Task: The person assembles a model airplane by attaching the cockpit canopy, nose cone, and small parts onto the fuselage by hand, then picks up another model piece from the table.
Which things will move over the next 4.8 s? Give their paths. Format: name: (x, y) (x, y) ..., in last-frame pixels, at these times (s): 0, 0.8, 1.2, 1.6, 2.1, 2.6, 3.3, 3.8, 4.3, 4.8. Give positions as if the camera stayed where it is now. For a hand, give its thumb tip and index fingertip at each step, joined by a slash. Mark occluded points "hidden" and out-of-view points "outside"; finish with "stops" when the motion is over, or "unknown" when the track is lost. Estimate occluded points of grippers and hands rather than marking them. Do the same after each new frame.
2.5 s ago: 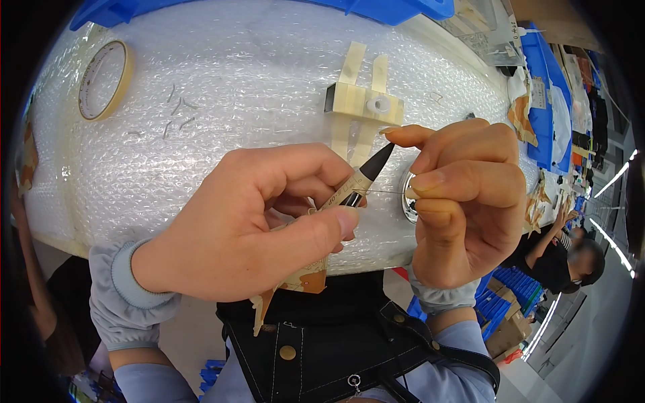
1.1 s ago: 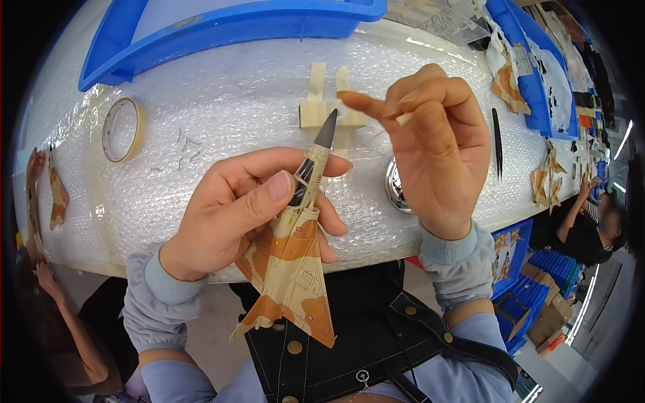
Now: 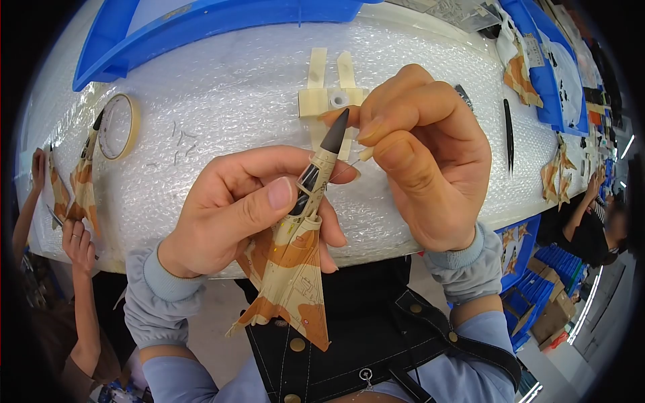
tan camouflage model jet: (297, 240) (299, 230) (288, 222) (285, 228) (295, 264) (289, 304) (286, 261) (276, 239) stops
needle glue applicator with taped grip: (361, 157) (397, 84) (342, 95) (342, 95) (342, 95) (342, 95) (342, 95) (351, 84) (356, 138) (353, 160)
left hand: (288, 175)/(337, 170) (293, 164)/(333, 160) (281, 153)/(322, 144) (283, 168)/(327, 153) (308, 231)/(344, 207) (297, 308)/(366, 256) (313, 241)/(360, 210) (296, 212)/(329, 183) (302, 215)/(327, 181) (298, 233)/(321, 189)
right hand: (391, 154)/(371, 130) (431, 73)/(419, 68) (367, 84)/(373, 81) (356, 93)/(356, 66) (352, 144)/(354, 148) (419, 187)/(386, 166) (389, 88)/(383, 73) (363, 93)/(366, 83) (407, 105)/(373, 96) (399, 129)/(377, 112)

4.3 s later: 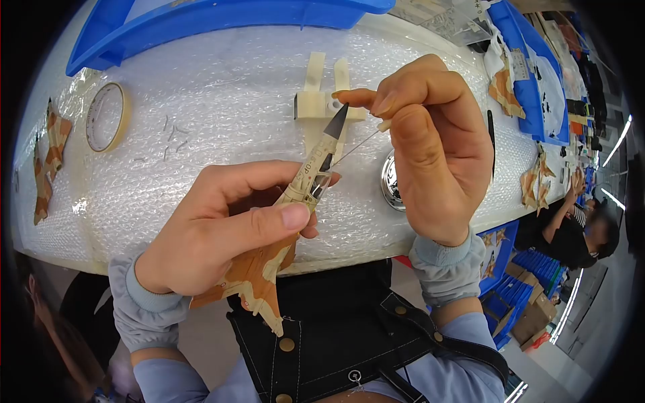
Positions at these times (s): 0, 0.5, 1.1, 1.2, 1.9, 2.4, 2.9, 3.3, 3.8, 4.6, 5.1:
tan camouflage model jet: (274, 242) (275, 240) (268, 241) (267, 241) (268, 239) (268, 237) (269, 237) (274, 234) (262, 244) (265, 244) (322, 255)
needle glue applicator with taped grip: (367, 139) (368, 159) (341, 191) (340, 191) (340, 190) (342, 188) (361, 174) (374, 89) hidden hidden (337, 98)
left hand: (306, 212)/(323, 182) (306, 229)/(317, 189) (304, 264)/(307, 212) (304, 263)/(306, 215) (297, 256)/(309, 203) (294, 254)/(309, 204) (297, 250)/(311, 202) (295, 251)/(302, 194) (286, 231)/(305, 174) (288, 230)/(316, 175) (323, 238)/(358, 193)
right hand: (416, 112)/(382, 102) (412, 133)/(386, 117) (379, 195)/(369, 153) (377, 197)/(368, 155) (368, 208)/(363, 157) (363, 206)/(363, 157) (405, 156)/(377, 133) (396, 79)/(402, 70) (377, 122)/(383, 89) (356, 178)/(322, 171) (383, 139)/(353, 125)

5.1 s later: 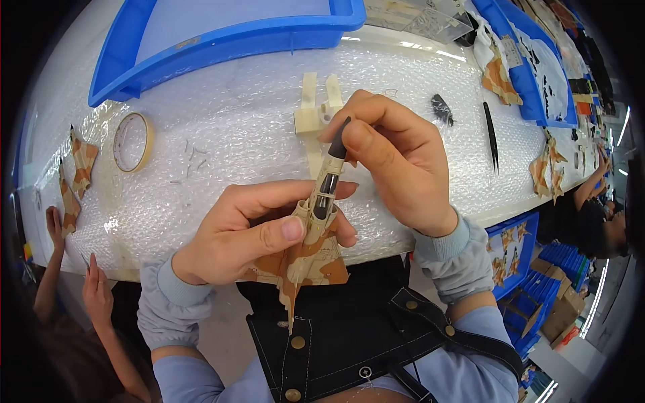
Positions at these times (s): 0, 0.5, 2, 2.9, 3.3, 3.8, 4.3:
tan camouflage model jet: (310, 240) (324, 240) (314, 247) (322, 240) (311, 291) (283, 342) (288, 324)
left hand: (307, 224)/(346, 190) (328, 258)/(340, 194) (306, 254)/(340, 221) (323, 238)/(332, 198) (324, 310)/(348, 264) (294, 366)/(334, 334) (292, 353)/(327, 312)
right hand: (348, 140)/(327, 133) (355, 141)/(342, 140) (347, 141)/(340, 144) (475, 122)/(474, 115) (324, 192)/(307, 177) (201, 181)/(197, 174) (264, 170)/(263, 156)

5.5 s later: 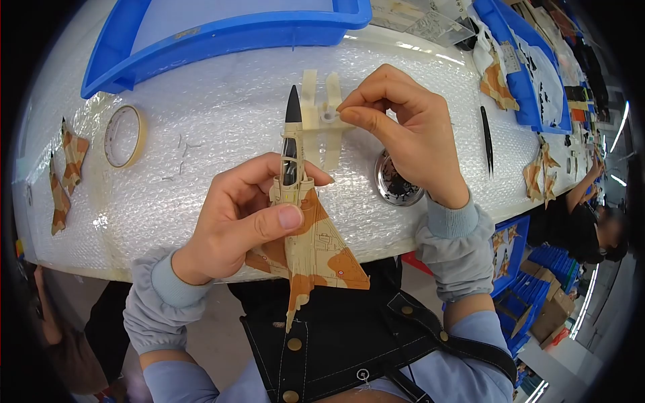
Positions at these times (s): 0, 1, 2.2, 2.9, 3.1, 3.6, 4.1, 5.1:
tan camouflage model jet: (297, 220) (303, 231) (310, 242) stops
tiny thin grey probe part: (335, 112) (352, 139) (346, 173) (344, 176) (344, 176) (343, 179) hidden hidden
left hand: (302, 213)/(316, 174) (310, 226)/(334, 191) (317, 246)/(338, 204) (316, 244)/(339, 205) (317, 245)/(339, 206) (317, 247)/(339, 205) (319, 246)/(340, 205) (335, 240)/(338, 202)
right hand: (351, 117)/(350, 110) (360, 140)/(355, 130) (353, 174)/(356, 164) (352, 179)/(357, 169) (352, 181)/(355, 170) (354, 180)/(356, 172) (353, 181)/(357, 171) (355, 178)/(350, 167)

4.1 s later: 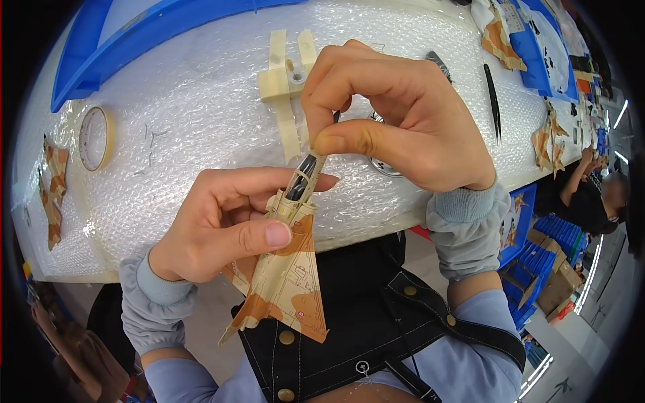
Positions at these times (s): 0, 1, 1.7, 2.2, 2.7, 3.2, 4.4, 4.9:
tan camouflage model jet: (281, 232) (283, 231) (280, 216) (281, 220) (275, 222) (278, 222) stops
tiny thin grey probe part: hidden hidden (288, 92) (286, 105) (284, 117) (282, 119) stops
left hand: (289, 237)/(318, 182) (304, 232)/(317, 177) (295, 211)/(293, 161) (291, 214)/(291, 167) (289, 224)/(291, 169) (294, 221)/(288, 173) (296, 217)/(293, 172) (299, 219)/(298, 172)
right hand: (326, 151)/(331, 138) (329, 147)/(322, 133) (312, 100)/(301, 87) (296, 123)/(282, 96) (294, 118)/(283, 104) (293, 120)/(283, 106) (296, 122)/(293, 112) (290, 118)/(286, 111)

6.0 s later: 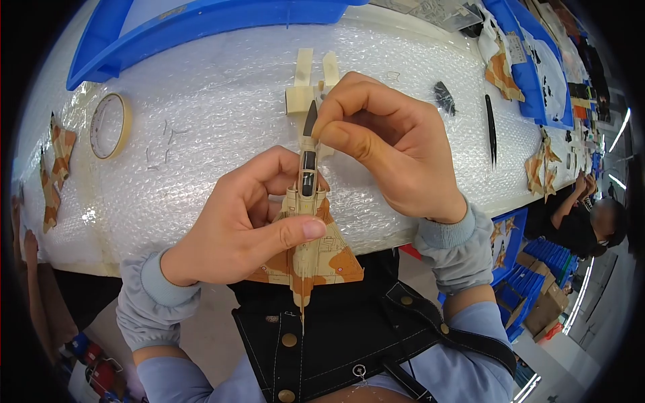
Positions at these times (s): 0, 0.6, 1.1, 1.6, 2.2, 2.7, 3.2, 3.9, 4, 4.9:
tan camouflage model jet: (305, 228) (305, 226) (304, 229) (306, 235) (299, 251) stops
tiny thin grey probe part: (315, 139) (315, 143) (313, 146) (332, 130) hidden hidden hidden hidden hidden hidden
left hand: (325, 228)/(319, 180) (322, 226)/(303, 187) (322, 229)/(304, 189) (319, 234)/(317, 187) (305, 260)/(339, 207) (301, 262)/(334, 205) (301, 260)/(333, 206) stops
right hand: (327, 133)/(321, 129) (325, 143)/(325, 134) (321, 144)/(320, 135) (344, 126)/(333, 117) (356, 160)/(352, 135) (343, 176)/(341, 154) (338, 177)/(337, 160) (337, 173)/(342, 159) stops

